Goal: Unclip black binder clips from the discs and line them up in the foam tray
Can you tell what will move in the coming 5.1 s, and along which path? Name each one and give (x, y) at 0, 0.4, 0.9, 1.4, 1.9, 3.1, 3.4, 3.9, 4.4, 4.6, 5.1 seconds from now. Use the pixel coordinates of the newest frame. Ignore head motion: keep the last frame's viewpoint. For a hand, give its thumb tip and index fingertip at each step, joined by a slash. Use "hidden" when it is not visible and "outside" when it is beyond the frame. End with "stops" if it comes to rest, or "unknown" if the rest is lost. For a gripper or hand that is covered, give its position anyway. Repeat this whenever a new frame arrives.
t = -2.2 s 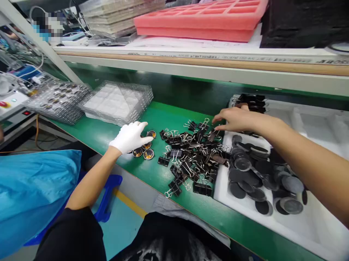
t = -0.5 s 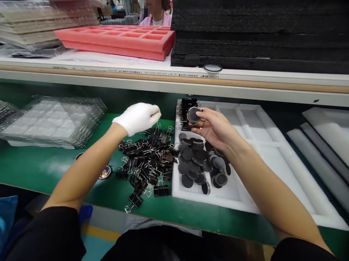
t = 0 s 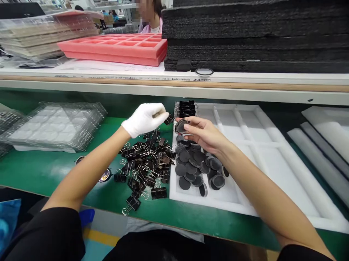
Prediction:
round metal-rimmed part with orange inside: (182, 128) (179, 123) (175, 116) (172, 108) hidden (160, 129) (161, 131) (169, 117) (142, 130) (141, 132) hidden
dark grey disc: (182, 127) (168, 135) (167, 137) (172, 107) (168, 110) (158, 128) (160, 129) (169, 116) (141, 129) (140, 131) (136, 132)
black binder clip: (169, 119) (162, 127) (163, 131) (159, 117) (163, 117) (156, 121) (156, 122) (178, 122) (158, 126) (152, 127) (140, 129)
black binder clip: hidden hidden hidden hidden hidden hidden hidden (135, 119) (131, 135) stops
left hand: (168, 115)/(162, 121) (163, 137)/(143, 137) (164, 143)/(144, 141) (154, 124)/(148, 133) (159, 125)/(151, 134) (151, 121)/(141, 132) (156, 128)/(145, 135) (134, 118)/(129, 130) (128, 111)/(125, 119) (129, 116)/(126, 120) (126, 120)/(126, 121)
right hand: (182, 125)/(180, 121) (167, 140)/(166, 134) (169, 141)/(167, 138) (171, 106)/(174, 107) (167, 110)/(170, 110) (158, 130)/(158, 126) (160, 130)/(163, 124) (164, 119)/(168, 113) (144, 133)/(140, 128) (144, 135)/(139, 130) (139, 136)/(135, 131)

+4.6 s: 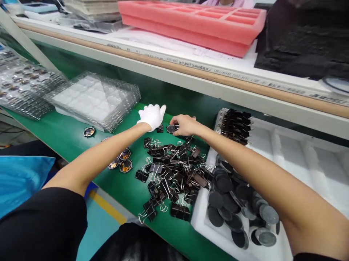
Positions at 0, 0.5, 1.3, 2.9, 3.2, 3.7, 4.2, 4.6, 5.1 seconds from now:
dark grey disc: (172, 128) (167, 128) (166, 127) (266, 122) (267, 123) (269, 125) stops
black binder clip: (190, 131) (173, 126) (170, 127) hidden hidden (276, 128) stops
black binder clip: (160, 128) (160, 129) (161, 128) (259, 120) (260, 121) (262, 123) stops
round metal-rimmed part with orange inside: hidden hidden hidden hidden hidden (125, 155) (137, 159) (142, 142) (207, 167)
dark grey disc: hidden hidden hidden hidden hidden hidden (260, 182) (269, 176) (230, 177)
left hand: (164, 107)/(158, 111) (160, 111)/(157, 111) (159, 112)/(158, 111) (148, 136)/(163, 126) (149, 136)/(162, 126) (118, 171)/(122, 148) (134, 167)/(136, 155) (143, 148)/(141, 139) (214, 175)/(212, 160)
right hand: (174, 134)/(170, 126) (169, 134)/(166, 126) (166, 133)/(164, 127) (262, 120)/(268, 118) unknown

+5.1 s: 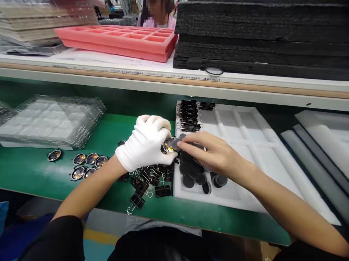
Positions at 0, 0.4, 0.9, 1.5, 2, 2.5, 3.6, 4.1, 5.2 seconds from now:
round metal-rimmed part with orange inside: (168, 146) (170, 142) (181, 112) (175, 122) (180, 119) hidden hidden (173, 133) (187, 123)
dark grey disc: (177, 144) (170, 141) (182, 110) (176, 120) (181, 117) (181, 117) (185, 112) (174, 131) (187, 122)
black binder clip: hidden hidden hidden (171, 115) (169, 118) (171, 121) (186, 120) hidden (196, 120)
black binder clip: hidden hidden hidden hidden hidden hidden (157, 130) (161, 119) (173, 123)
left hand: (173, 149)/(169, 139) (172, 146)/(169, 133) (155, 126)/(161, 120) (160, 113)/(162, 106) (162, 126)/(153, 130) (166, 127)/(157, 133) (155, 125)/(148, 132) (158, 115)/(150, 124) (168, 130)/(153, 137)
right hand: (190, 147)/(177, 150) (173, 144)/(168, 134) (180, 108)/(179, 108) (177, 122)/(173, 117) (180, 118)/(178, 114) (181, 118)/(179, 115) (182, 109)/(181, 112) (170, 132)/(164, 131) (183, 126)/(182, 122)

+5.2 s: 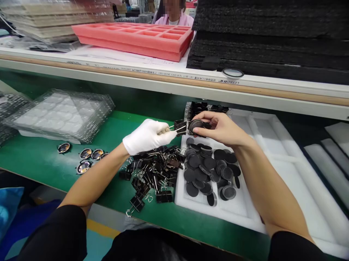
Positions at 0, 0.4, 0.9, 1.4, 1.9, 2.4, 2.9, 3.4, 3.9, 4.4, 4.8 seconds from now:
dark grey disc: (196, 126) (196, 138) (200, 132) (204, 128) (224, 112) (222, 110) hidden hidden hidden hidden hidden
black binder clip: (206, 125) (204, 136) (217, 125) (225, 118) (230, 113) (226, 111) hidden hidden hidden hidden hidden
black binder clip: (181, 127) (187, 140) (183, 132) (192, 132) (216, 110) (215, 111) hidden hidden hidden hidden hidden
round metal-rimmed part with orange inside: hidden hidden hidden hidden hidden hidden (104, 160) (114, 146) (174, 134) (176, 137) (192, 118)
dark grey disc: hidden hidden hidden hidden hidden hidden hidden (191, 145) (184, 131) (177, 135) (193, 116)
left hand: (175, 134)/(158, 139) (178, 146)/(163, 148) (180, 125)/(175, 143) (179, 132)/(176, 125) (171, 122)/(170, 122) (165, 122)/(166, 121) (103, 164)/(104, 149) (117, 153)/(114, 141) (176, 142)/(177, 127) (178, 141)/(178, 126) (182, 152)/(176, 151)
right hand: (191, 131)/(190, 126) (192, 144)/(191, 140) (188, 134)/(186, 128) (200, 132)/(198, 128) (223, 114)/(225, 109) (221, 114)/(226, 109) unknown

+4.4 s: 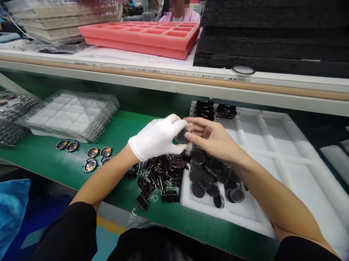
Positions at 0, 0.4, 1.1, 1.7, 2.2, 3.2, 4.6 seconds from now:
round metal-rimmed part with orange inside: (182, 137) (199, 117) (191, 135) (204, 118) (201, 123) hidden hidden
dark grey disc: (183, 136) (199, 116) (192, 134) (204, 118) (201, 123) (195, 132) (199, 120)
black binder clip: hidden hidden (191, 122) (185, 120) (192, 127) (191, 132) (209, 117)
left hand: (183, 141)/(184, 126) (187, 153)/(181, 151) (181, 119)/(174, 122) (183, 129)/(166, 135) (188, 133)/(173, 139) (184, 129)/(166, 139) (188, 127)/(184, 134)
right hand: (183, 136)/(181, 124) (199, 114)/(200, 115) (188, 139)/(189, 131) (202, 120)/(202, 115) (198, 124)/(197, 117) (192, 144)/(193, 132) (195, 126)/(203, 116)

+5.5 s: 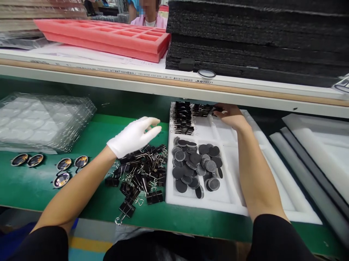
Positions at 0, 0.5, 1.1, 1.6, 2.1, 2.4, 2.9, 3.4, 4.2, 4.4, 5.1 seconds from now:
dark grey disc: (212, 110) hidden hidden (203, 116) (201, 118) (201, 118) (201, 118) hidden hidden hidden hidden
black binder clip: (218, 109) hidden hidden (209, 116) (205, 119) (205, 119) (205, 119) hidden hidden hidden hidden
black binder clip: (204, 111) hidden hidden (198, 116) (196, 118) (196, 118) (196, 118) hidden hidden hidden hidden
round metal-rimmed part with orange inside: hidden hidden hidden hidden hidden (81, 177) (93, 168) (156, 137) (169, 125) (168, 127) (163, 139)
dark grey disc: hidden hidden hidden hidden hidden hidden (205, 149) (164, 133) (172, 123) (171, 125) (166, 137)
black binder clip: hidden hidden hidden hidden hidden hidden hidden hidden (143, 147) (145, 148) (152, 120)
left hand: (160, 128)/(160, 123) (159, 129)/(159, 126) (159, 132)/(159, 128) (157, 133)/(157, 128) (130, 131)/(132, 125) (85, 167)/(88, 149) (97, 174)/(95, 163) (163, 144)/(156, 131) (144, 152)/(134, 150) (141, 155)/(132, 154) (148, 125)/(145, 119)

